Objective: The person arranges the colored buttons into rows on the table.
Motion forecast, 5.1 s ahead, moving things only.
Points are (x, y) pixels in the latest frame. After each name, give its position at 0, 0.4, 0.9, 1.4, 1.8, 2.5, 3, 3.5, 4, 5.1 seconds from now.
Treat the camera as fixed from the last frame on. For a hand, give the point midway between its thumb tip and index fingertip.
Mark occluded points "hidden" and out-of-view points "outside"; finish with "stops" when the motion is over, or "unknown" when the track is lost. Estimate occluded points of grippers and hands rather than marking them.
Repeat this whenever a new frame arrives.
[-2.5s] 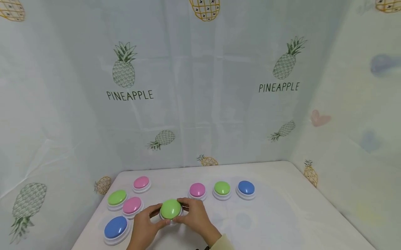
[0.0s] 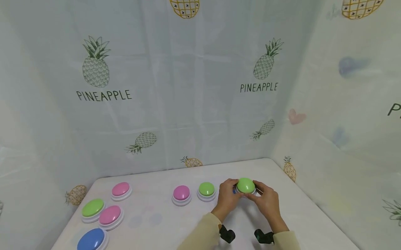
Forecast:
left hand: (245, 191) (250, 191) (250, 191) (254, 194) (256, 196) (256, 196) (254, 193) (235, 186) (204, 188) (96, 237)
right hand: (253, 191) (259, 191) (260, 191) (261, 190) (261, 191) (260, 191) (261, 191) (246, 185) (209, 193) (113, 243)

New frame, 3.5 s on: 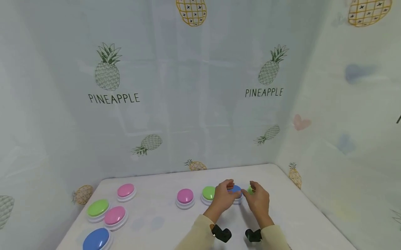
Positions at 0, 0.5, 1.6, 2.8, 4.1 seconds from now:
blue button: (96, 240) (96, 240) (98, 237) (94, 240) (133, 225)
left hand: (239, 189) (208, 191) (101, 235) (89, 247) (128, 230)
right hand: (250, 189) (213, 195) (118, 242) (99, 245) (138, 230)

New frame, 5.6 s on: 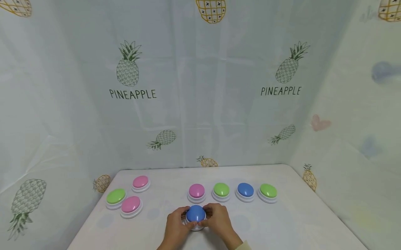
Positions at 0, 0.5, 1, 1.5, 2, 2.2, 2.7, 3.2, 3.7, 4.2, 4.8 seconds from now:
left hand: (194, 219) (195, 220) (194, 220) (192, 219) (177, 218) (167, 218) (141, 217) (124, 217) (122, 216) stops
right hand: (201, 221) (202, 222) (202, 222) (201, 218) (189, 213) (179, 213) (150, 214) (136, 214) (132, 211) stops

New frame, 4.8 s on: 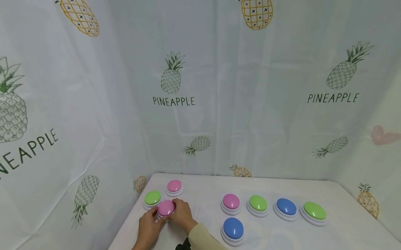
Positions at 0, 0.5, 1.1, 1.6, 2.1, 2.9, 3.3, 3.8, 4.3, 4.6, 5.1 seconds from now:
pink button: (166, 208) (169, 210) (180, 206) (196, 204) (210, 204) (244, 214) (258, 221) (266, 227) (267, 230) stops
left hand: (161, 216) (162, 216) (174, 211) (191, 209) (205, 209) (240, 219) (254, 227) (266, 235) (272, 240) (271, 241) (269, 238)
right hand: (168, 213) (171, 214) (182, 210) (199, 208) (214, 209) (249, 220) (264, 227) (272, 234) (274, 236) (274, 236) (273, 231)

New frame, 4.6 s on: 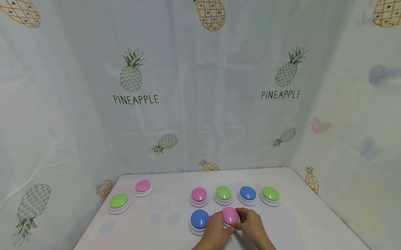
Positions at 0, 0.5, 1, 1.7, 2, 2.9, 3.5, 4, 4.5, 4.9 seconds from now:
left hand: (232, 226) (231, 223) (221, 216) (181, 213) (161, 213) (117, 211) (111, 210) stops
right hand: (235, 221) (235, 216) (227, 210) (187, 208) (169, 209) (130, 208) (124, 207) stops

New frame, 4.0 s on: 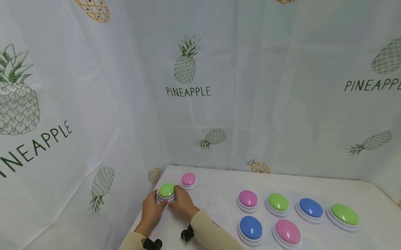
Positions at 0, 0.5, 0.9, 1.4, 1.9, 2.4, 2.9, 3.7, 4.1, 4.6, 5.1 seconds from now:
green button: (166, 191) (167, 191) (167, 191) (169, 190) (179, 189) (195, 189) (220, 194) (269, 205) (286, 209) (308, 218) (325, 229)
left hand: (160, 199) (161, 198) (161, 197) (163, 195) (173, 194) (190, 194) (215, 199) (264, 209) (281, 216) (303, 225) (325, 239)
right hand: (170, 198) (171, 196) (170, 196) (173, 194) (182, 194) (200, 195) (224, 200) (274, 213) (294, 220) (317, 228) (334, 240)

